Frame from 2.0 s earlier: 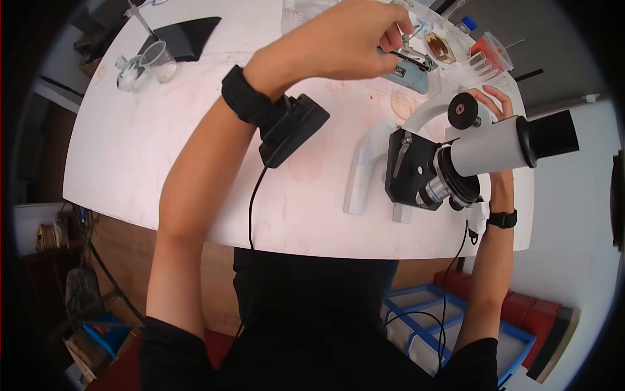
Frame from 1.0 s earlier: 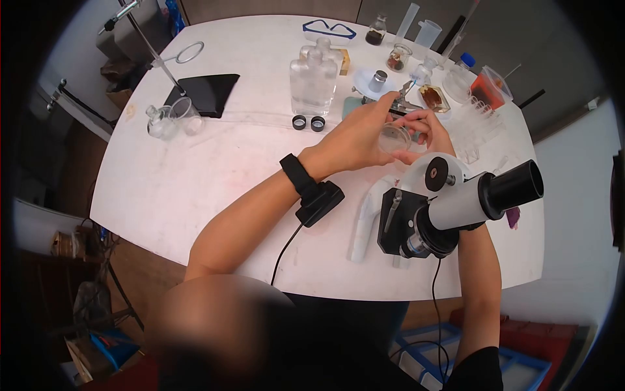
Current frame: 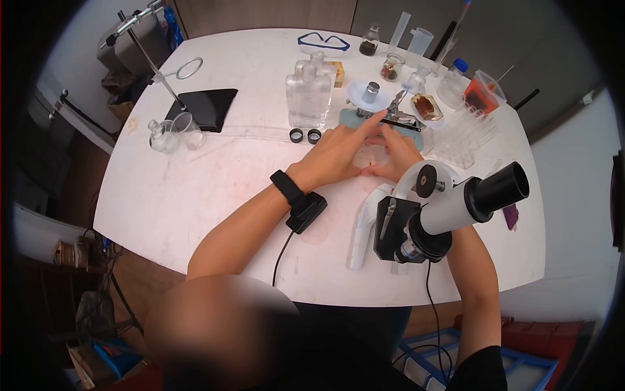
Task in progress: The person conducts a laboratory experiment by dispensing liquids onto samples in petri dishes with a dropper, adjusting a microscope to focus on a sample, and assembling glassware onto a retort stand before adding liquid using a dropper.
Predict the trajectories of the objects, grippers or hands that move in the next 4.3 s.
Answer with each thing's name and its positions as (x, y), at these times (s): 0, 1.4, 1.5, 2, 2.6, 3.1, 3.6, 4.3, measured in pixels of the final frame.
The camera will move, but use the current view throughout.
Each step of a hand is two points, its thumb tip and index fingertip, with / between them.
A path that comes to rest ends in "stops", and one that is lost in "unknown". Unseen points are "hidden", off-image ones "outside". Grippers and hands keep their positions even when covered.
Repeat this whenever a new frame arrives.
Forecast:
white and black microscope: (422, 221) (422, 221) (422, 221) (422, 221) (426, 224) (417, 218) (255, 148) (250, 73)
left hand: (364, 169)/(384, 111) (360, 166)/(381, 114) (360, 166)/(381, 114) (382, 179)/(409, 125) (468, 249)/(452, 146) (459, 216)/(447, 165) (247, 113)/(241, 58) (255, 46)/(258, 27)
right hand: (367, 173)/(374, 135) (380, 170)/(379, 131) (393, 171)/(394, 132) (446, 226)/(452, 194) (441, 183)/(437, 164) (441, 184)/(438, 173) (440, 182)/(436, 175) (435, 186)/(431, 179)

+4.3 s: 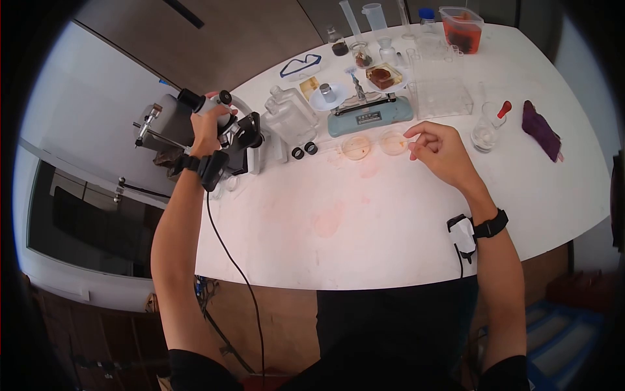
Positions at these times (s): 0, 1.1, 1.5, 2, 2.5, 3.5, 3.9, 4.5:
white and black microscope: (232, 129) (243, 119) stops
retort stand with black base, ring and clamp: (186, 152) (186, 152) (186, 152) (186, 152) (218, 160) (203, 148) (157, 149) (211, 235)
left hand: (225, 110)/(223, 95) (234, 102)/(226, 93) (193, 138)/(187, 128) (180, 167)/(172, 168) (183, 138)/(180, 138) (165, 135)/(172, 138) (112, 136)/(121, 139) (145, 162)/(155, 173)
right hand: (413, 146)/(408, 141) (420, 144)/(417, 139) stops

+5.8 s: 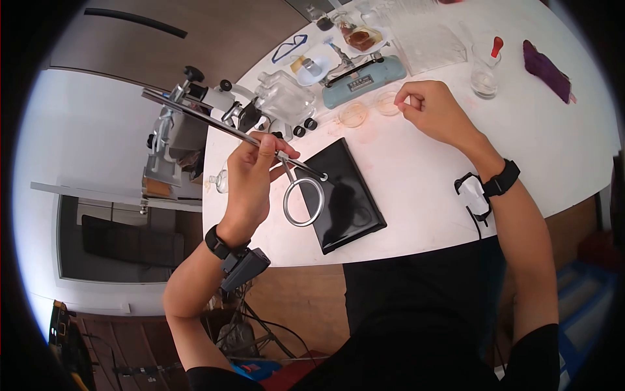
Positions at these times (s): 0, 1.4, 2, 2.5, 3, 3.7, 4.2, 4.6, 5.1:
retort stand with black base, ring and clamp: (327, 184) (342, 182) (342, 174) (343, 173) (354, 177) (356, 164) (360, 174) stops
left hand: (267, 134)/(279, 148) (324, 175)/(322, 172) (323, 172)/(326, 163) (322, 177)/(320, 172) (323, 182)/(321, 177) (325, 179)/(319, 175) (331, 180)/(325, 175) (273, 160)/(273, 156) (230, 177)/(214, 187)
right hand: (405, 108)/(404, 107) (383, 177)/(379, 167) (327, 249)/(314, 238) (338, 249)/(327, 243) (396, 213)/(371, 218) (369, 212)/(327, 172) (363, 201)/(332, 166) (357, 141)/(344, 121) (387, 105)/(383, 97)

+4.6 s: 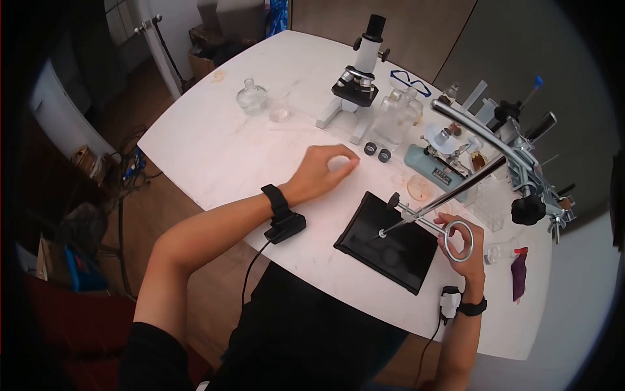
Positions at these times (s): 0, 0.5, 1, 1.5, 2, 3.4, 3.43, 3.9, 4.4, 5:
glass alcohol lamp: (252, 98) (252, 98) (251, 95) (245, 110) (324, 161) (447, 239) (448, 239) (448, 242) (449, 250) (446, 254)
left hand: (352, 165)/(351, 160) (262, 108)/(235, 97) (267, 104)/(242, 79) (262, 121)/(233, 96) (328, 186)/(322, 122) (415, 258)/(464, 213) (416, 259)/(465, 214) (416, 264)/(462, 223) (406, 221)/(434, 193) (274, 97)/(275, 97)
right hand: (438, 241)/(441, 218) (460, 231)/(463, 224) (457, 236)/(462, 227) (462, 232)/(464, 228) (463, 233)/(464, 232) (443, 253)/(452, 220) (443, 253)/(451, 221) (439, 250)/(443, 230) (438, 255)/(443, 236) (438, 261)/(442, 246)

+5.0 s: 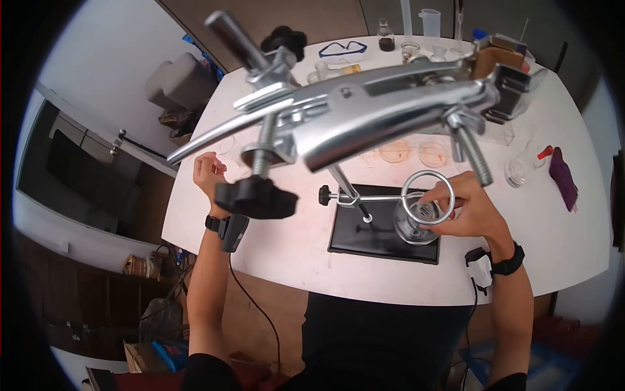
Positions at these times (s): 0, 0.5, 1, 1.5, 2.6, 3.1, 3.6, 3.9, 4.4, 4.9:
glass alcohol lamp: (418, 220) (417, 221) (420, 220) (419, 221) (385, 223) stops
small clear beaker: (228, 152) (233, 152) (276, 143) (365, 133) (378, 111) (395, 117) (394, 133) (387, 157) (414, 188) (421, 192)
left hand: (211, 156)/(212, 155) (246, 151)/(220, 149) (255, 149)/(240, 143) (349, 142)/(340, 101) (366, 157)/(380, 115) (366, 157)/(394, 102) (368, 172)/(383, 98) (347, 159)/(372, 104) (336, 206)/(360, 165) (348, 218)/(348, 196)
right hand: (428, 226)/(425, 206) (427, 228)/(424, 205) (427, 228)/(422, 205) (425, 229)/(420, 206) (466, 178)/(457, 151) (394, 129)/(388, 68) (384, 156)/(393, 87) (368, 147)/(398, 51) (413, 235)/(419, 117) (415, 263)/(412, 156)

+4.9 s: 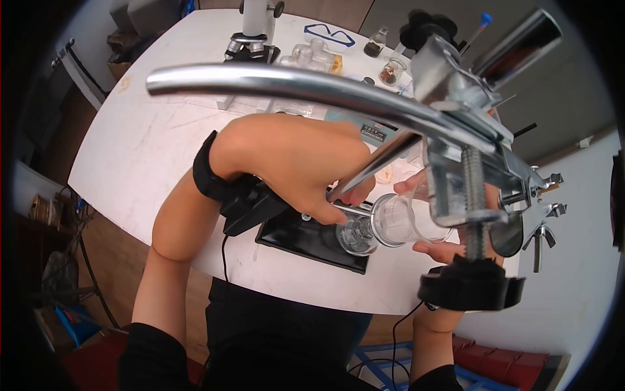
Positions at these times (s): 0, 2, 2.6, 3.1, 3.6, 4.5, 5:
left hand: (337, 224)/(337, 199) (339, 220)/(326, 209) (337, 221)/(324, 210) (337, 219)/(325, 210) stops
right hand: (407, 283)/(432, 186) (402, 267)/(421, 179) (391, 288)/(409, 209) (404, 255)/(416, 174) (410, 236)/(414, 159) (404, 253)/(408, 184) (405, 253)/(411, 183)

